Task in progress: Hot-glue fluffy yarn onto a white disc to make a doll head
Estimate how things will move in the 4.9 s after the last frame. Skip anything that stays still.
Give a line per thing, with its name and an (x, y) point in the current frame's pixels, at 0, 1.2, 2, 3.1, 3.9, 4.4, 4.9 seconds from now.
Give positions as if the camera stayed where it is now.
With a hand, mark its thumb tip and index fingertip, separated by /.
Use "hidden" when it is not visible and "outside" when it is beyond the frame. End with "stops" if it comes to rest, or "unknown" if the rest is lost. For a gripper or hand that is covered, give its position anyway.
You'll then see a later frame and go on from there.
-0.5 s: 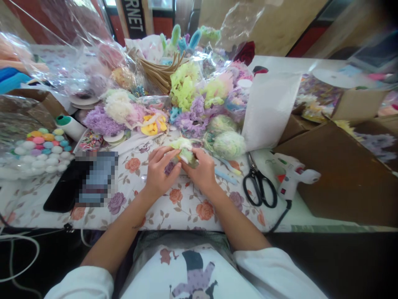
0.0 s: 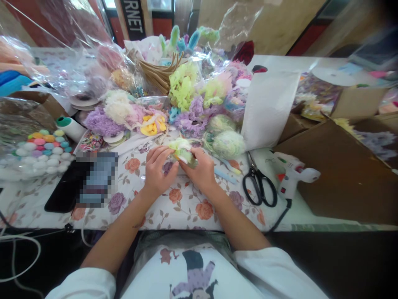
left hand: (176, 161)/(176, 152) (173, 157)/(173, 156) (174, 157)/(177, 155) (177, 162)/(177, 153) (178, 165)/(180, 154) (168, 161)/(169, 151) (176, 163)/(176, 151)

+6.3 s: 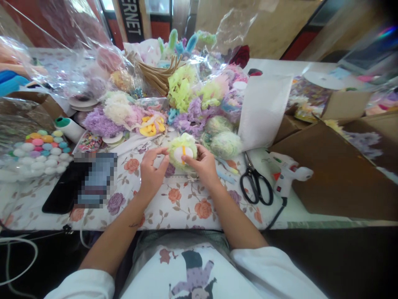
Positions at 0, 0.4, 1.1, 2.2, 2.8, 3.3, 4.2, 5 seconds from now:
white disc with fluffy yellow-green yarn: (183, 153) (178, 156) (174, 154) (177, 153) (170, 150) (167, 147) (165, 143) (166, 144)
white hot glue gun: (289, 171) (289, 171) (289, 171) (289, 171) (289, 171) (293, 173) (201, 164) (199, 165)
left hand: (166, 156)/(168, 150) (177, 166)/(168, 140) (175, 159)/(166, 141) (174, 162)/(175, 155) (171, 158)/(164, 151) (166, 154)/(161, 149) stops
right hand: (182, 156)/(186, 147) (180, 165)/(182, 145) (179, 157)/(180, 156) (179, 162)/(172, 159) (289, 178)/(303, 177) (279, 179)/(290, 190) (188, 173)/(185, 183) (186, 175)/(185, 184)

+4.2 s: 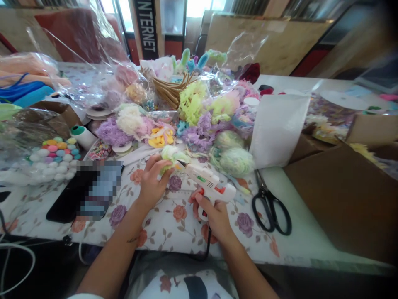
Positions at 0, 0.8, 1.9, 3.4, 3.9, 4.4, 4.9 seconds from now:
white hot glue gun: (210, 183) (207, 184) (206, 186) (208, 184) (206, 186) (267, 203) (323, 207)
right hand: (196, 192)/(192, 202) (193, 194)/(191, 202) (192, 194)/(193, 205) (194, 192)/(193, 204) (193, 194)/(193, 204) (241, 201)/(240, 199) (301, 202)/(299, 213)

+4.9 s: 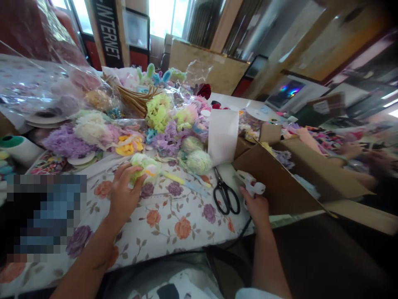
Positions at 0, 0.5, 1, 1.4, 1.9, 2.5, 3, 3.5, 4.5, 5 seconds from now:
white disc with fluffy yellow-green yarn: (145, 169) (148, 168) (154, 174) stops
white hot glue gun: (251, 185) (243, 181) stops
left hand: (144, 173)/(141, 170) (146, 175)/(141, 171) (153, 179)/(145, 172) (150, 178)/(143, 166) (145, 172)/(147, 171) (145, 173)/(146, 174) (146, 175)/(146, 176) (145, 173)/(145, 173) (145, 175)/(149, 173) (146, 174)/(148, 172)
right hand: (242, 186)/(242, 194) (233, 185)/(234, 183) (153, 182)/(155, 168) (157, 178)/(159, 171) (156, 180)/(158, 170) stops

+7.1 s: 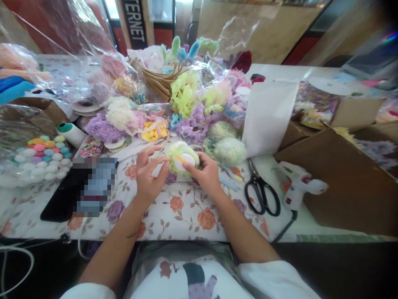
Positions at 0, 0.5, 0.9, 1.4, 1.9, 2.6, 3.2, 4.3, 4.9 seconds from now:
white disc with fluffy yellow-green yarn: (183, 159) (183, 161) (184, 161) (180, 163) (180, 167) (176, 164) (177, 166) (175, 163) (172, 163)
left hand: (167, 163)/(170, 158) (174, 166)/(176, 157) (176, 168)/(178, 156) (171, 166)/(171, 156) (170, 167)/(167, 146) (177, 168)/(168, 148) (178, 172)/(171, 149) (175, 165)/(166, 146) (176, 169)/(165, 147)
right hand: (183, 164)/(187, 158) (183, 163)/(186, 159) (183, 165)/(187, 160) (179, 168)/(183, 161) (179, 172)/(183, 165) (186, 167)/(191, 145) (185, 172)/(177, 152) (190, 159)/(184, 147) (179, 170)/(184, 151)

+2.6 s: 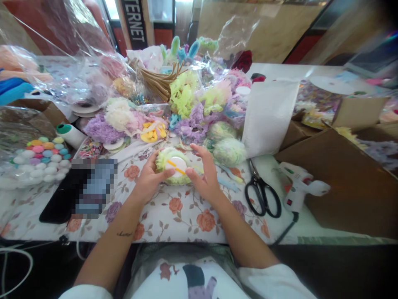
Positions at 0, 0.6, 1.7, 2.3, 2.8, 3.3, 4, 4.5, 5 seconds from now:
white disc with fluffy yellow-green yarn: (174, 165) (176, 168) (174, 165) (171, 164) (160, 158) (152, 154) (148, 153) (138, 149) (145, 152)
pastel fluffy yarn strand: (231, 174) (231, 174) (231, 174) (231, 174) (231, 174) (231, 175) (219, 135) (160, 192) (195, 170)
left hand: (175, 170)/(167, 149) (176, 174)/(169, 150) (174, 167)/(165, 147) (175, 170)/(164, 148) (161, 160)/(153, 148) (149, 155)/(145, 144) (147, 153)/(143, 143) (137, 150)/(132, 141) (143, 152)/(136, 141)
right hand: (184, 168)/(189, 146) (183, 174)/(176, 153) (189, 160)/(182, 148) (178, 171)/(182, 152) (246, 180)/(244, 174) (243, 183)/(240, 184) (241, 117)/(236, 132) (176, 222)/(177, 228) (223, 172)/(225, 175)

